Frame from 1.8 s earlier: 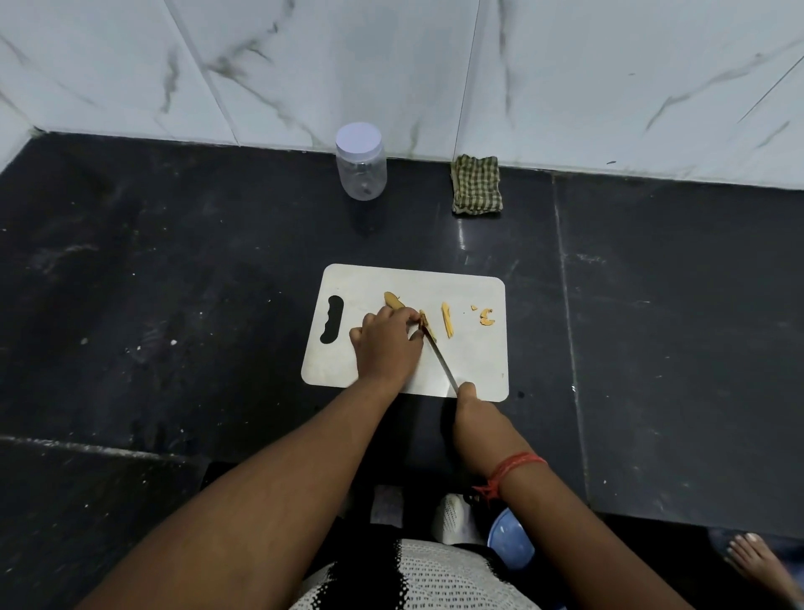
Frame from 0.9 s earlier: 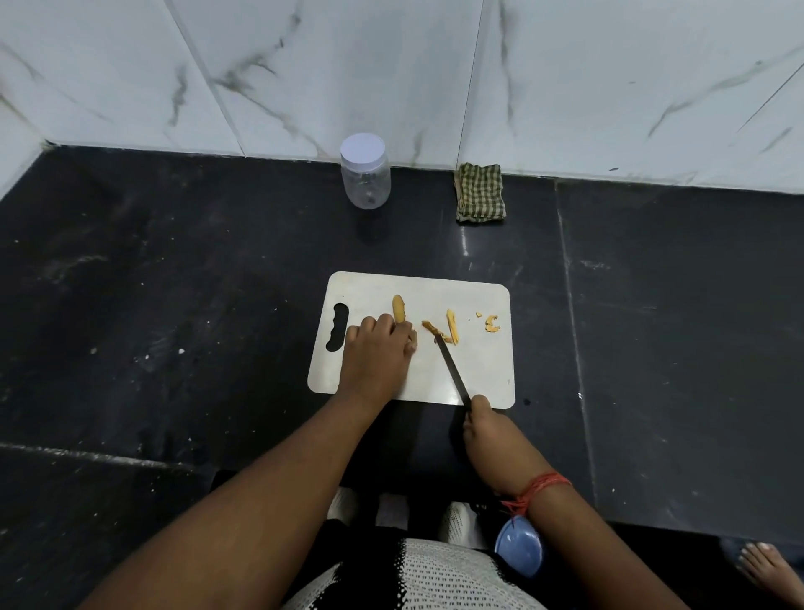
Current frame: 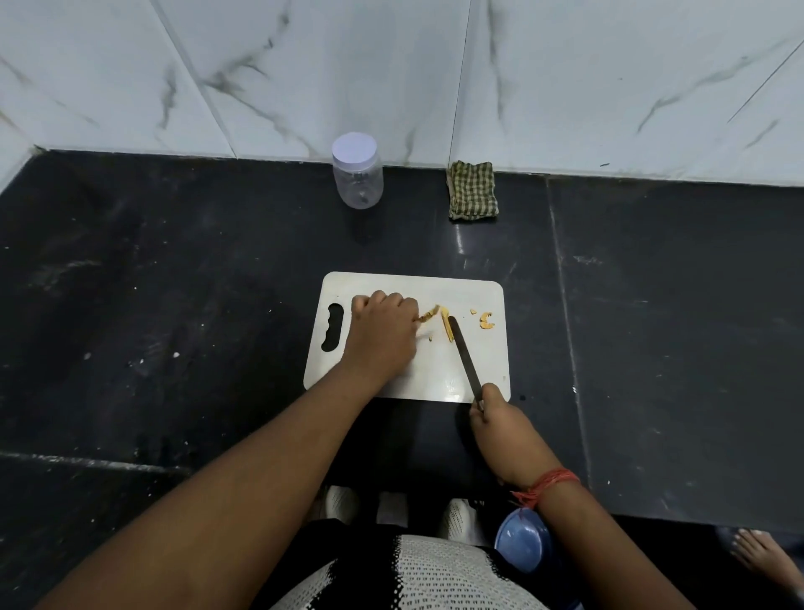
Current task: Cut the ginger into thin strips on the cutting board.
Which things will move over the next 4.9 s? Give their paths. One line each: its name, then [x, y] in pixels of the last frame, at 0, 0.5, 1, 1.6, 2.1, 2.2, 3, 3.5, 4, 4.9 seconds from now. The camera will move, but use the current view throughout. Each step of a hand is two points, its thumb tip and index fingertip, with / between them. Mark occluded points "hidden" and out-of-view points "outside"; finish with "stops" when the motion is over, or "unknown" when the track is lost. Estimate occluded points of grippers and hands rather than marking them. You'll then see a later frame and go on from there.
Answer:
kitchen knife: [469, 365] [453, 384] [464, 391] [461, 397] [486, 386] [497, 375] [453, 374] [459, 369] [452, 367] [445, 364]
long ginger slice: [427, 316] [395, 356] [409, 354] [418, 350] [417, 350] [416, 352] [425, 351] [433, 352] stops
left hand: [411, 319]/[412, 319] [390, 370]/[390, 369] [410, 366]/[403, 371] [417, 357]/[408, 364] [413, 360]/[407, 361] [408, 368]/[405, 364] [420, 359]/[417, 333] [434, 355]/[432, 328] [434, 356]/[422, 330] [438, 355]/[425, 329]
right hand: [475, 405]/[478, 412] [469, 432]/[463, 427] [473, 443]/[468, 442] [478, 445]/[481, 449] [498, 434]/[500, 434] [509, 421]/[511, 424] [460, 415]/[464, 419] [465, 412]/[469, 418] [464, 407]/[466, 410] [462, 407]/[458, 404]

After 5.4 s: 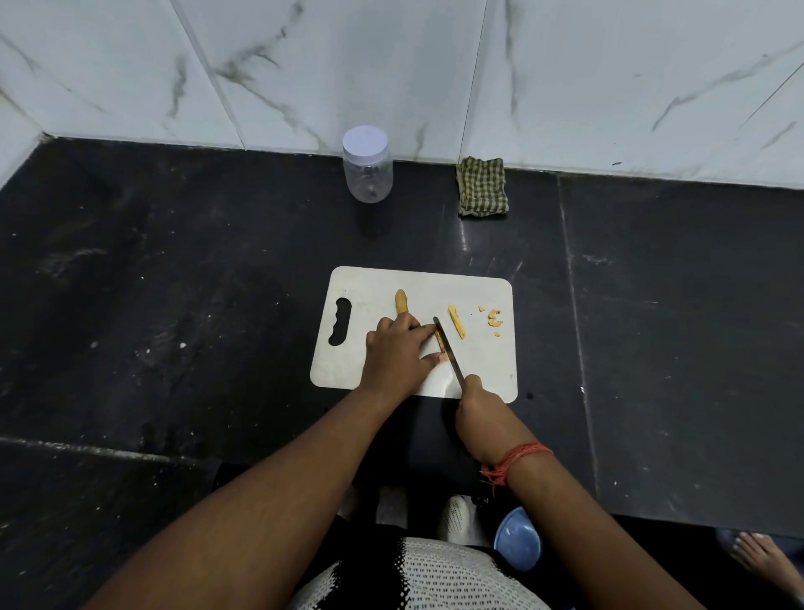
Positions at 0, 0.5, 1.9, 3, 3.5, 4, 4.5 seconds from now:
kitchen knife: [452, 358] [453, 360] [453, 365] [455, 361] [455, 363] [459, 378] [461, 365]
right hand: [471, 405]/[465, 400] [475, 409]/[466, 401] [477, 413]/[467, 403] [476, 407]/[467, 396] [478, 411]/[466, 400] [490, 437]/[476, 416] [484, 418]/[473, 407]

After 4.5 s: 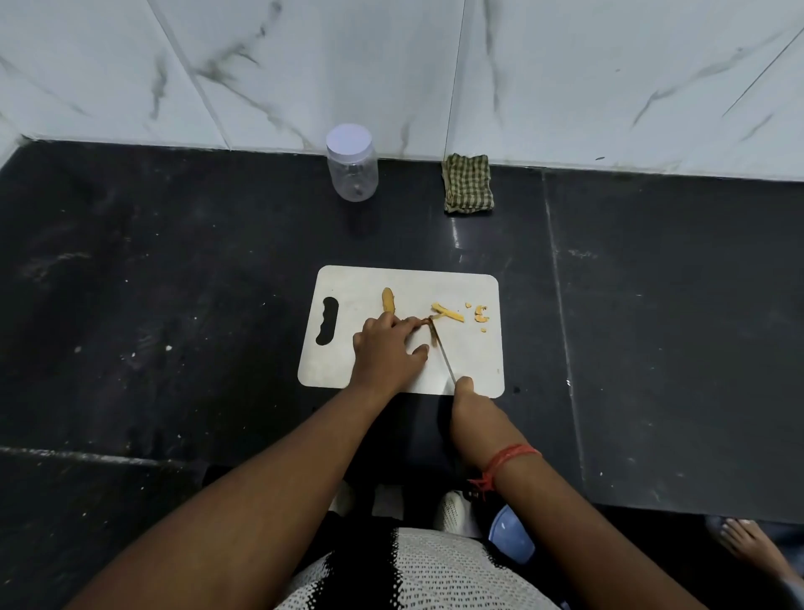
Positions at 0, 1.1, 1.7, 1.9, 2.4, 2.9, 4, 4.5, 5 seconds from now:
kitchen knife: [447, 361] [444, 352] [439, 350] [439, 349] [436, 347] [438, 347] [474, 349] [467, 353] [452, 347]
long ginger slice: [433, 332] [427, 327] [426, 329] [426, 329] [426, 327] [426, 326] [423, 324] [420, 326] [412, 325]
left hand: [425, 344]/[418, 320] [426, 335]/[418, 343] [423, 335]/[421, 325] [424, 335]/[421, 324] [424, 333]/[422, 324] [422, 331]/[417, 337] [418, 332]/[414, 341] [419, 333]/[413, 344] [415, 330]/[407, 343]
right hand: [471, 413]/[460, 402] [460, 400]/[452, 397] [455, 400]/[449, 396] [455, 399]/[448, 395] [450, 392]/[442, 385] [451, 391]/[444, 386] [496, 397]/[486, 387] [486, 399]/[479, 393] [463, 386]/[462, 391]

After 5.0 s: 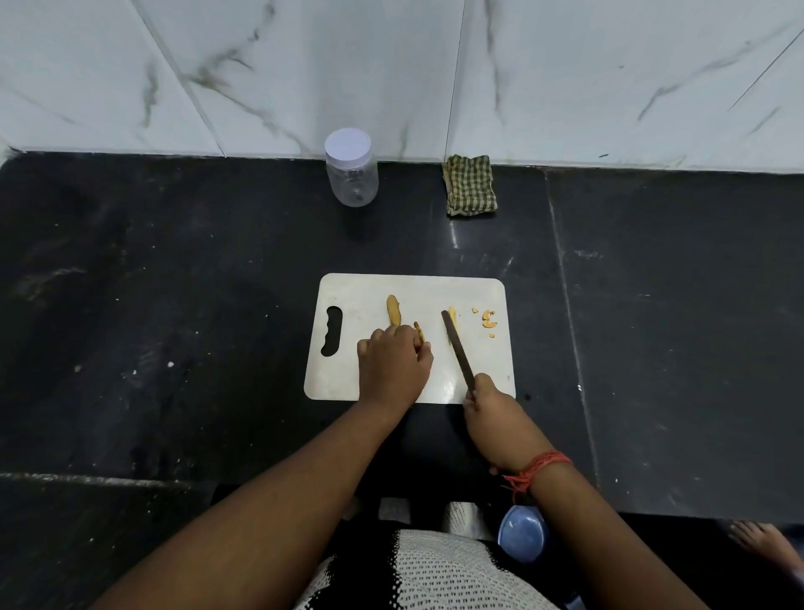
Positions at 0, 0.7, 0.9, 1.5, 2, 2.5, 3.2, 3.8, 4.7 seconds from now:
kitchen knife: [461, 356] [455, 353] [454, 355] [446, 359] [432, 364] [426, 369] stops
small ginger chunk: hidden hidden [422, 336] [412, 342] stops
left hand: [422, 339]/[414, 352] [418, 343]/[419, 341] [411, 339]/[409, 325] [410, 344]/[407, 334] [404, 351]/[399, 344] [402, 351]/[399, 339] [402, 351]/[399, 345] stops
right hand: [473, 397]/[473, 401] [460, 395]/[462, 400] [460, 395]/[461, 400] [452, 401]/[454, 407] [445, 408]/[444, 411] [437, 414]/[439, 416] [441, 421]/[431, 413] [446, 429]/[433, 416] [447, 421]/[437, 410]

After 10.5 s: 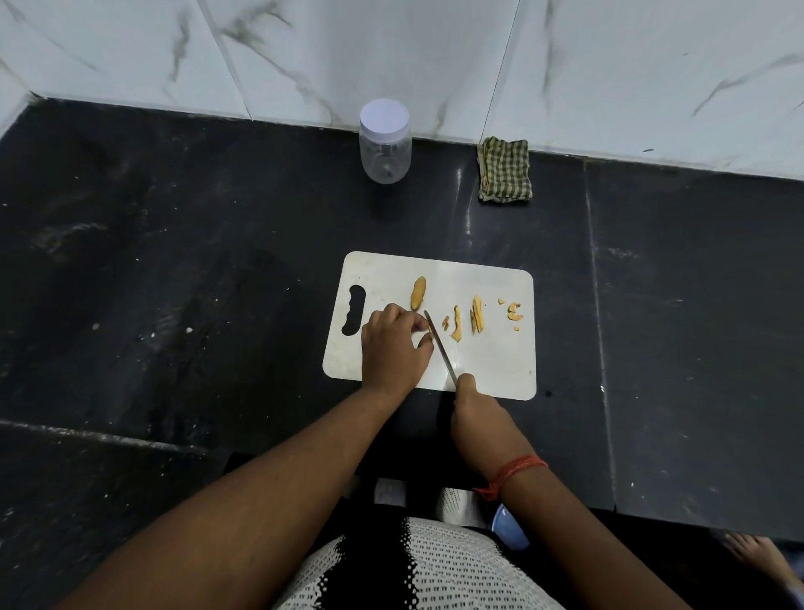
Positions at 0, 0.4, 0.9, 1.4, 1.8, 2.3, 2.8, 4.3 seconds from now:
kitchen knife: [445, 355] [443, 354] [445, 353] [447, 367] [448, 367] [448, 363] [451, 368] [458, 371]
right hand: [466, 406]/[457, 400] [464, 405]/[454, 395] [464, 403]/[456, 391] [474, 420]/[461, 404] [476, 424]/[462, 406] [472, 415]/[461, 396] [481, 422]/[467, 403] [488, 433]/[476, 408]

